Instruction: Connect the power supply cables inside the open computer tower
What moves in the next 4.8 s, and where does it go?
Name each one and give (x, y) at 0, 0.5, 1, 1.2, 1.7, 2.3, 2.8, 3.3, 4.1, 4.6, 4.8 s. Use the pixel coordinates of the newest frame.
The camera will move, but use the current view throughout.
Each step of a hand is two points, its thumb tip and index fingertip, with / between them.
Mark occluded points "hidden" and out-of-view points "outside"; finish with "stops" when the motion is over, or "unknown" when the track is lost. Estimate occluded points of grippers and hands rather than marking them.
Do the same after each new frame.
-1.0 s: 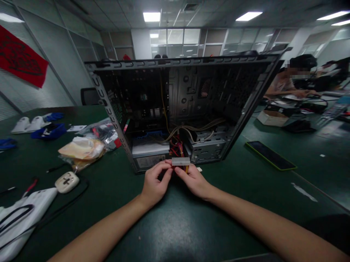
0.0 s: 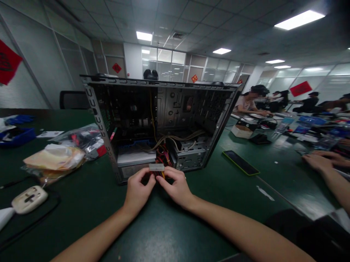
left hand: (155, 174)/(157, 172) (157, 176)/(160, 173) (159, 173)/(163, 176) (159, 172)/(164, 171) (160, 174)/(166, 174) (159, 173)/(164, 169) (162, 177)/(164, 168) (161, 175)/(162, 166) (160, 175)/(165, 168) stops
right hand: (158, 177)/(158, 181) (160, 175)/(161, 181) (162, 173)/(159, 175) (162, 173)/(161, 178) (163, 174)/(160, 176) (162, 174)/(161, 178) (161, 177)/(160, 179) (160, 177)/(160, 181) (162, 178)/(162, 181) (164, 177)/(164, 181) (164, 177)/(165, 181)

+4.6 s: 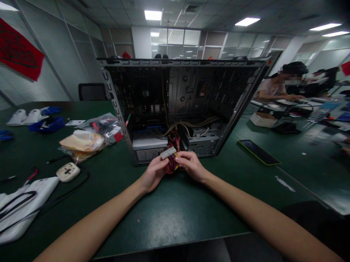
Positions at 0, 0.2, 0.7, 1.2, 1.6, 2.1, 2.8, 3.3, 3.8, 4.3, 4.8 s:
white 24-pin power connector with multicolored wires: (169, 154) (169, 154) (170, 153) (169, 154) (171, 154) (167, 156) (166, 155) (166, 160) (168, 176) (182, 151) (163, 157)
left hand: (171, 159)/(176, 153) (171, 159)/(176, 153) (170, 157)/(176, 155) (170, 158)/(177, 154) (172, 160)/(177, 157) (172, 159)/(176, 154) (172, 158)/(172, 154) (172, 163)/(173, 161) (182, 181)/(185, 166) (177, 173)/(179, 158) (167, 160)/(179, 158)
right hand: (174, 160)/(175, 163) (175, 160)/(176, 163) (174, 160)/(175, 163) (175, 159)/(176, 164) (175, 161)/(176, 163) (174, 158)/(174, 166) (172, 165)/(169, 164) (170, 171)/(166, 168) (172, 178)/(161, 177) (180, 164)/(176, 169) (168, 174)/(166, 173)

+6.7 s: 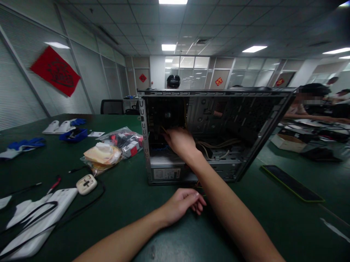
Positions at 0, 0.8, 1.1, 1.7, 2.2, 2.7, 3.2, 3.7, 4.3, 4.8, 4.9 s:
white 24-pin power connector with multicolored wires: (165, 132) (166, 132) (165, 132) (164, 132) (165, 131) (165, 131) (195, 238) (210, 233) (194, 199) (190, 187) (189, 186)
left hand: (201, 193)/(205, 207) (202, 195)/(206, 210) (203, 196)/(207, 211) (204, 197)/(205, 211) (186, 172)/(188, 161) (174, 152)/(181, 146) (203, 210)/(209, 211) (220, 249)/(218, 228) (205, 201)/(207, 197) (199, 184)/(202, 186) (196, 181)/(199, 182)
right hand: (166, 135)/(168, 137) (169, 135)/(172, 137) (168, 135)/(172, 138) (165, 135)/(168, 137) (179, 127)/(183, 134) (193, 193)/(198, 196) (194, 202)/(195, 204) (197, 202)/(197, 201) (197, 199)/(204, 203) (193, 196)/(191, 190) (193, 195)/(190, 187)

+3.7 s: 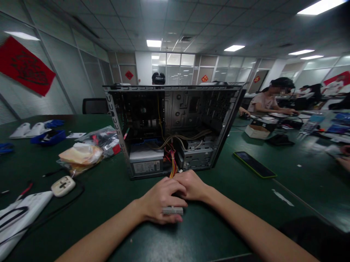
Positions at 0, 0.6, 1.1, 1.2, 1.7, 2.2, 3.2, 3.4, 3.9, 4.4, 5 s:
white 24-pin power connector with multicolored wires: (172, 210) (166, 186) (165, 177) (164, 176) (164, 175) (165, 175) (166, 174) (167, 174) (167, 174) (167, 177) (165, 175)
left hand: (185, 224)/(188, 209) (177, 186)/(180, 183) (173, 173)/(177, 175) (171, 171)/(175, 172) (169, 170)/(173, 173) (169, 170)/(173, 174) (166, 167)/(171, 169) (166, 168)/(171, 169) (166, 167)/(171, 169) (164, 169)/(171, 173) (163, 167)/(170, 169)
right hand: (175, 190)/(175, 190) (174, 187)/(180, 190) (169, 185)/(169, 180) (169, 183)/(168, 178) (172, 181)/(171, 184) (171, 182)/(171, 184) (172, 175)/(171, 177) (172, 178)/(172, 177) (177, 174)/(175, 173) (178, 180)/(176, 182) (177, 176)/(175, 178)

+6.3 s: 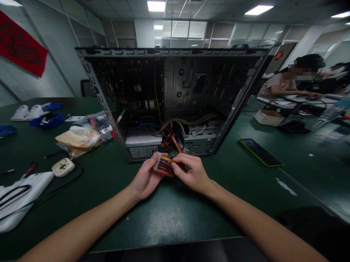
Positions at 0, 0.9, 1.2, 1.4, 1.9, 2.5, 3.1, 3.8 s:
white 24-pin power connector with multicolored wires: (160, 163) (170, 168) stops
left hand: (159, 152)/(165, 156) (169, 162)/(177, 165) (168, 162)/(176, 165) (169, 162)/(177, 167) (169, 164)/(177, 166) stops
right hand: (172, 165)/(171, 168) (275, 153)/(285, 169) unknown

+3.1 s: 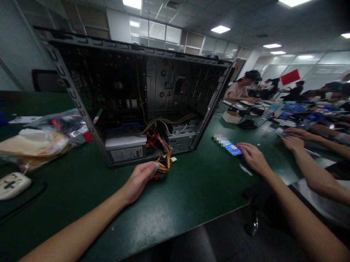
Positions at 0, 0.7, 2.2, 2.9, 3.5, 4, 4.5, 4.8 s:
right hand: (240, 148)/(235, 148) (242, 149)/(239, 153) (236, 145)/(228, 145) (238, 145)/(231, 146) (241, 145)/(238, 153) (237, 146)/(231, 145) (226, 147)/(226, 137) (226, 145)/(226, 136)

